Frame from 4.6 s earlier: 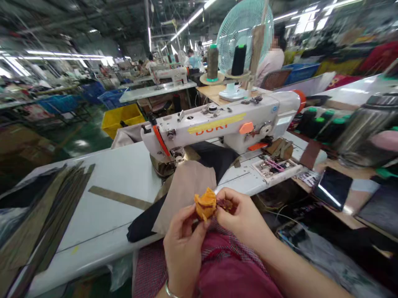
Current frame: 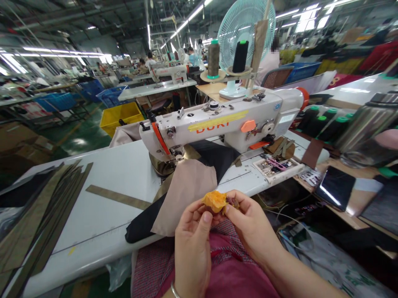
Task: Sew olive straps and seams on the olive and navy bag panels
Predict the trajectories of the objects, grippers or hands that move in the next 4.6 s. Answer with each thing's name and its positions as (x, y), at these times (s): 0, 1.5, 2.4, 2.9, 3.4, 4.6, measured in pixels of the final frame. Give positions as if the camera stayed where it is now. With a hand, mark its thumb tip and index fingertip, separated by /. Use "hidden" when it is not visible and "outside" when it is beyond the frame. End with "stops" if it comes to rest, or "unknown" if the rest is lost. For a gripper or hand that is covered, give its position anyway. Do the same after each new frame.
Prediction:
orange sweet potato piece: (215, 202) (212, 201) (217, 205) (215, 203) (212, 207) (231, 223)
purple sweet potato peels: (233, 203) (233, 204) (237, 208) (235, 205) (241, 199) (228, 242)
left hand: (207, 212)/(204, 201) (210, 211)/(207, 197) (221, 220)/(211, 197) (212, 213)/(214, 202) (209, 216)/(217, 208) (225, 232)/(217, 210)
right hand: (222, 206)/(221, 205) (229, 206)/(230, 208) (226, 214)/(227, 212) (233, 206)/(235, 207) (241, 200)/(241, 201) (229, 236)/(225, 238)

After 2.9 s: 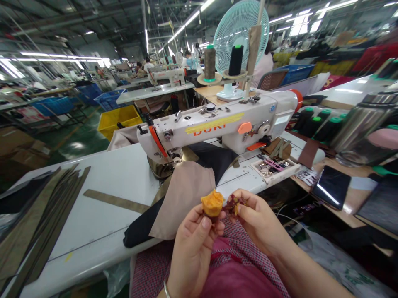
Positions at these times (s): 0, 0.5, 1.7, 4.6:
orange sweet potato piece: (213, 204) (209, 209) (229, 225) (226, 210)
purple sweet potato peels: (233, 206) (239, 200) (227, 244) (230, 243)
left hand: (210, 215)/(212, 203) (207, 218)/(214, 210) (222, 234)/(214, 212) (220, 218)/(222, 214)
right hand: (231, 207)/(232, 208) (239, 201)/(238, 202) (228, 238)/(225, 240) (231, 241)/(226, 239)

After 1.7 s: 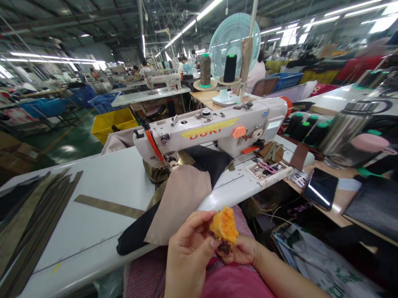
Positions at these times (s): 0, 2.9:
orange sweet potato piece: (225, 227) (222, 212)
left hand: (218, 236)/(210, 215) (215, 220)/(217, 217)

